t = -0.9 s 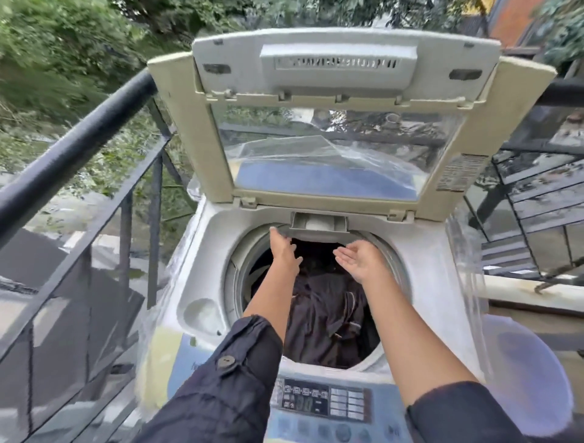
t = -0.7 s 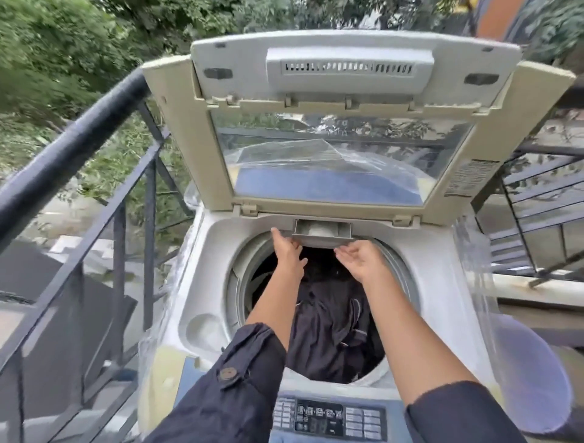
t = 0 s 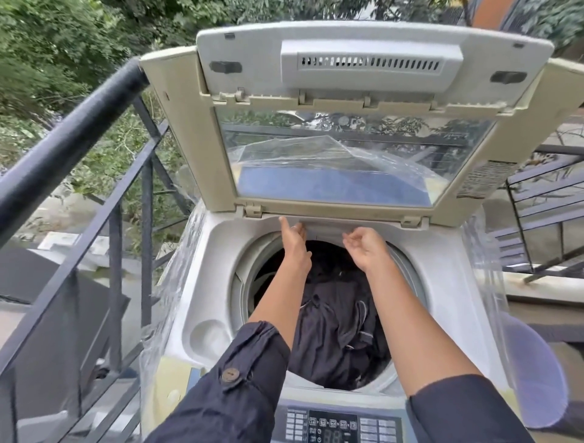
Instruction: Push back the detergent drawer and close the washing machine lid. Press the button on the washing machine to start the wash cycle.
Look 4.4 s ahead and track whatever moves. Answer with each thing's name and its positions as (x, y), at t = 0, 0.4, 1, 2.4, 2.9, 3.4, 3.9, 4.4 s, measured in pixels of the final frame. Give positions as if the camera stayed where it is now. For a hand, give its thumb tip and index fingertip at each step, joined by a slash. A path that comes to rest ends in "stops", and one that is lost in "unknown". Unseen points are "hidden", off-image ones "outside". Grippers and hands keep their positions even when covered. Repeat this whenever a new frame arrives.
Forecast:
blue and cream washing machine lid with window: (341, 137) (341, 137) (351, 135) (344, 240) (334, 289) (332, 291) (333, 299) (333, 299)
left hand: (284, 217)/(301, 225) (270, 190)/(260, 174) (338, 44)/(322, 6) (348, 332)/(309, 291) (330, 396)/(308, 364) (319, 377)/(309, 363) (385, 411)/(392, 375) (418, 430)/(425, 390)
right hand: (350, 241)/(340, 233) (381, 187)/(379, 203) (419, 77)/(454, 8) (400, 347)/(397, 308) (359, 421)/(361, 381) (367, 390)/(362, 375) outside/(454, 413) outside/(451, 440)

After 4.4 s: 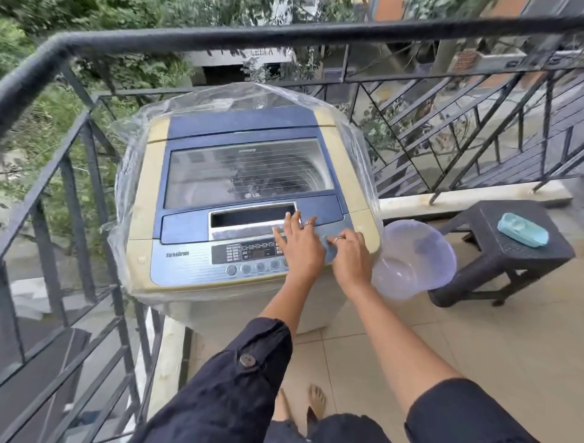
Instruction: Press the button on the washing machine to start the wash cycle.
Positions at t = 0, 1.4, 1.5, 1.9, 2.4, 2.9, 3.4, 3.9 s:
left hand: (310, 235)/(313, 215) (221, 214)/(251, 219) (219, 211)/(251, 216) (222, 215)/(254, 215) (219, 220)/(252, 220) (217, 221)/(250, 217) (222, 219)/(242, 209) (223, 199)/(217, 180)
right hand: (334, 239)/(332, 238) (281, 221)/(266, 214) (275, 219)/(262, 215) (274, 216)/(255, 214) (276, 218)/(256, 216) (279, 219)/(260, 219) (275, 221)/(260, 211) (271, 197)/(263, 190)

